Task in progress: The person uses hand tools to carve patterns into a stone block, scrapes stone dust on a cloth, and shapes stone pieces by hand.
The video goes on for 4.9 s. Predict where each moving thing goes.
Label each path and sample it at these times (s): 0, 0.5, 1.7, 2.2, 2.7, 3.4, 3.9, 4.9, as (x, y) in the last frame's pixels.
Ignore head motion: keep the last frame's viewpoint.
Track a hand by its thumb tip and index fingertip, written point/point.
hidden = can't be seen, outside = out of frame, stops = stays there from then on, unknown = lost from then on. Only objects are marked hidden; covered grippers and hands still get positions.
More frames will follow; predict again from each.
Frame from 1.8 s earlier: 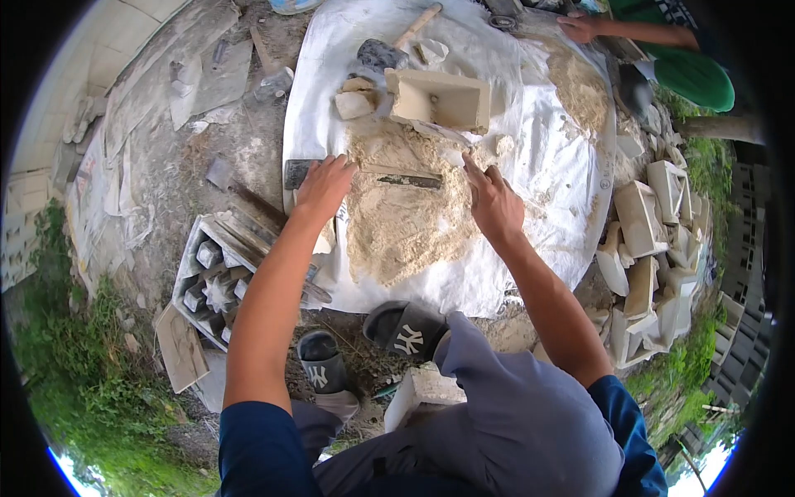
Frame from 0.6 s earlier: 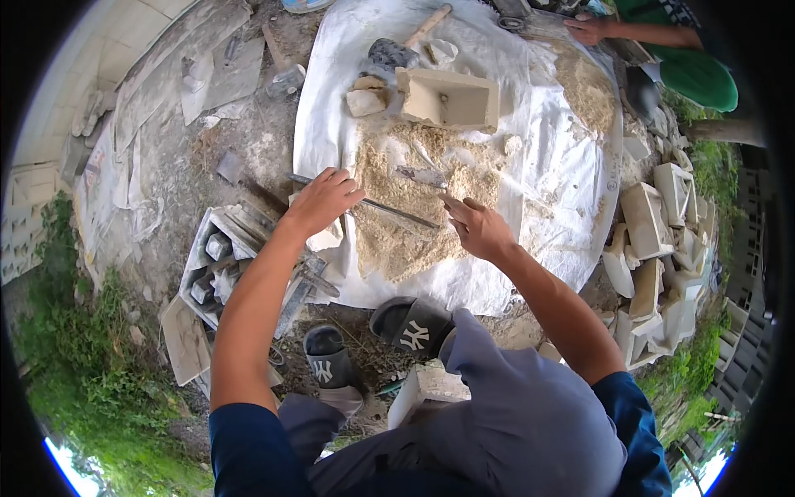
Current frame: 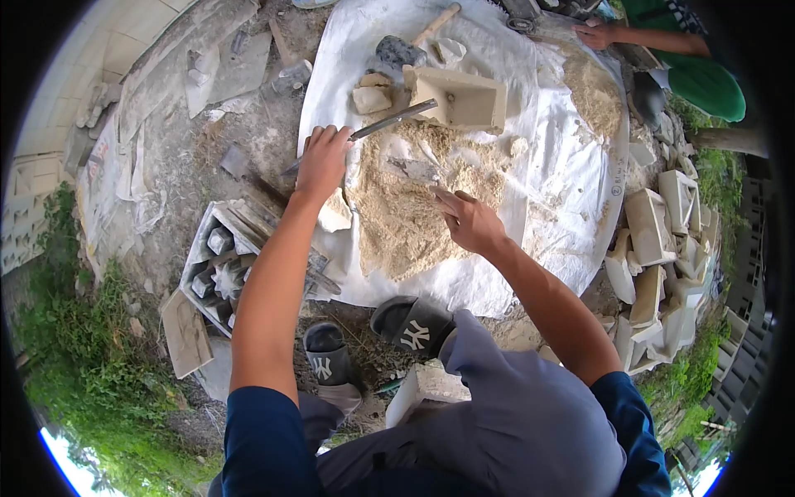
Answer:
wooden-handled trowel: (430, 181) (460, 202) (417, 206) (424, 206) (435, 195) (446, 182) (468, 212) (435, 163)
left hand: (348, 142)/(348, 128) (366, 172)/(363, 163) (383, 242)/(373, 215) (404, 249)/(376, 224) (401, 254)/(371, 228) (398, 261)/(366, 235) (409, 243)/(373, 222) (391, 247)/(363, 226)
right hand: (452, 214)/(436, 186) (468, 232)/(467, 204) (431, 224)/(428, 217) (436, 221)/(434, 216) (452, 207)/(450, 211) (456, 202)/(456, 195) (466, 237)/(471, 219) (451, 191)/(446, 168)

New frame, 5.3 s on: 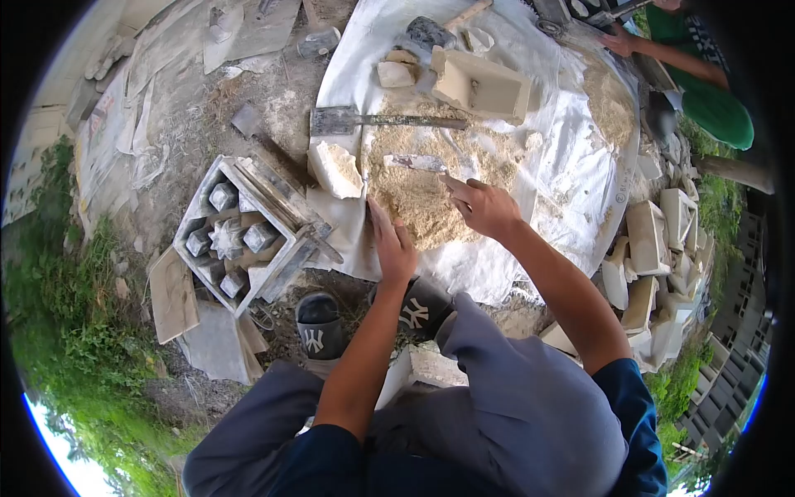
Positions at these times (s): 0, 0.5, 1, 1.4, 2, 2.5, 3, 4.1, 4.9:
long flat-headed metal tamper: (383, 121) (383, 121) (383, 121) (383, 121) (380, 123) (403, 121) (417, 130) (387, 185) (364, 207)
wooden-handled trowel: (436, 171) (467, 187) (480, 162) (481, 164) (481, 169) stops
left hand: (400, 217)/(371, 198) (425, 194)/(396, 171) (403, 211)/(403, 198) (402, 219)/(396, 209) (391, 224)/(390, 212) (390, 221)/(386, 207) (420, 220)/(397, 187) (408, 232)/(377, 204) (394, 239)/(362, 210)
right hand: (457, 201)/(446, 176) (485, 218)/(480, 192) (501, 182)/(504, 165) (427, 125)/(424, 108) (433, 124)/(426, 114) (444, 95)/(442, 87) (506, 57)/(492, 119) (378, 145)/(403, 180) (364, 175)/(388, 206)

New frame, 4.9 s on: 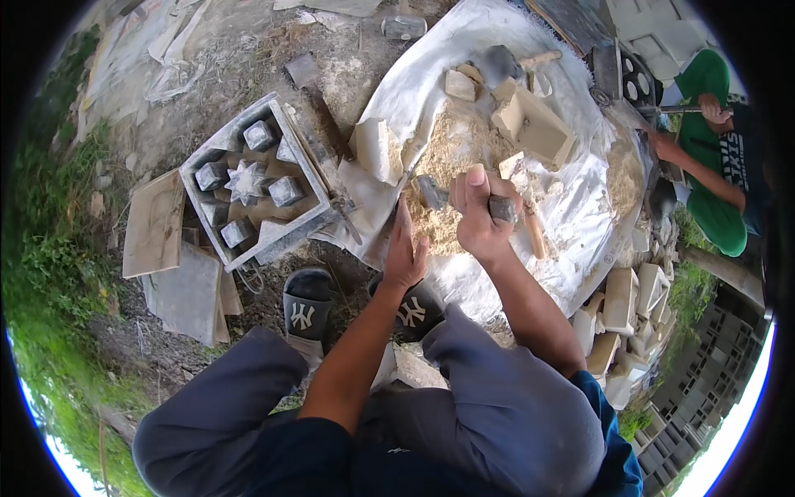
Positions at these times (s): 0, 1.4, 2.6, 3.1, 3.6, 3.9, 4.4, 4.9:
long flat-headed metal tamper: (447, 198) (470, 203) (536, 235) (524, 242) (497, 246) (491, 248) (481, 251) (466, 251)
right hand: (467, 170)/(467, 205) (507, 162)/(497, 203) (568, 224)/(548, 249) (544, 237)/(536, 263) (508, 241)/(508, 262) (506, 246)/(505, 267) (497, 244)/(496, 266) (479, 248)/(481, 266)

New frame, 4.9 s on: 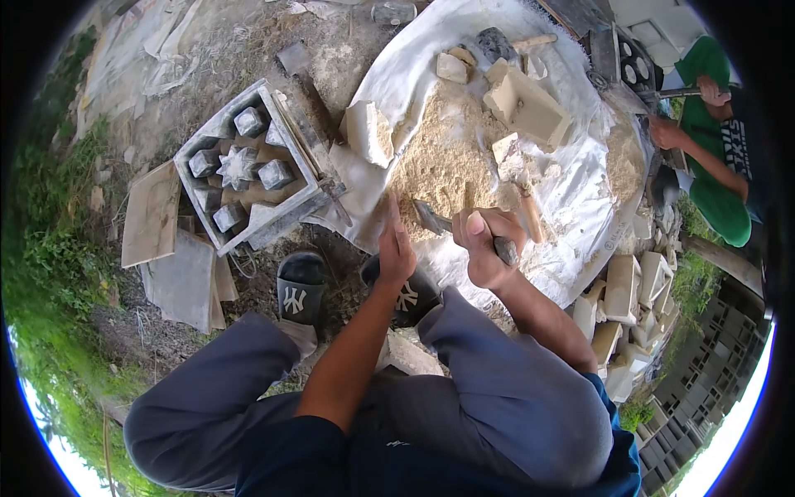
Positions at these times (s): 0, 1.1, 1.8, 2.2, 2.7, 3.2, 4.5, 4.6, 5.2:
long flat-headed metal tamper: (447, 225) (461, 237) (503, 224) (494, 188) (481, 157) (478, 153) (523, 239) stops
wooden-handled trowel: (519, 183) (519, 183) (519, 183) (519, 183) (519, 183) (519, 183) (519, 183) (547, 179) (515, 177)
right hand: (463, 222)/(467, 242) (493, 235)/(490, 257) (555, 213)/(539, 243) (533, 158)/(525, 196) (496, 112)/(497, 153) (504, 107)/(496, 148) (532, 213)/(543, 201) (525, 211)/(535, 200) (474, 219)/(481, 196)

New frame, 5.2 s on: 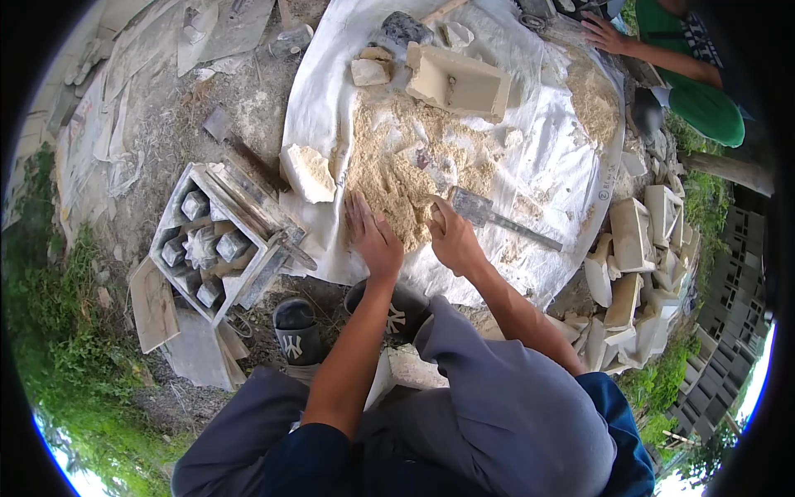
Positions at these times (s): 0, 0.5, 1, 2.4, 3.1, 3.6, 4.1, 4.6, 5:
wooden-handled trowel: (432, 184) (432, 207) (436, 195) (379, 246) (128, 378) (105, 323) (112, 324) (109, 316) (118, 288)
left hand: (380, 213)/(357, 193) (378, 214)/(356, 189) (369, 225)/(348, 203) (290, 244)/(285, 202) (135, 338)/(129, 302) unknown
right hand: (434, 223)/(436, 196) (433, 245)/(439, 213) (441, 240)/(448, 204) (432, 242)/(427, 220) (265, 285)/(273, 238) (168, 283)/(174, 258) (176, 303)/(174, 270) (174, 295)/(171, 263) (193, 263)/(187, 228)

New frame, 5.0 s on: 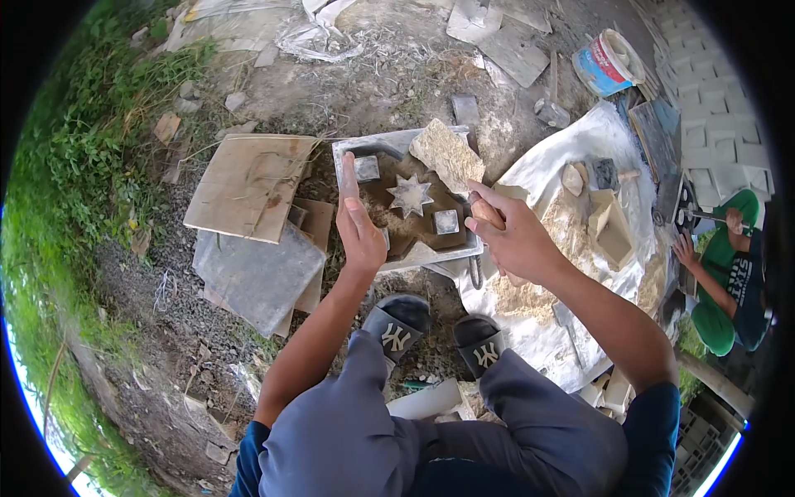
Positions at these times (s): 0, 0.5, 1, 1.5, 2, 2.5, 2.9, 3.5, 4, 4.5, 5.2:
wooden-handled trowel: (467, 181) (472, 189) (434, 160) (428, 158) (446, 172) (444, 195) (448, 196) (443, 203) (450, 177) (452, 176) (516, 166)
right hand: (471, 222)/(471, 185) (478, 229)/(480, 195) (449, 205)/(442, 160) (453, 209)/(438, 163) (472, 230)/(459, 185) (475, 250)/(457, 207) (471, 248)/(458, 211) (473, 251)/(458, 213) (479, 229)/(467, 191) (477, 225)/(464, 188) (530, 217)/(534, 179)

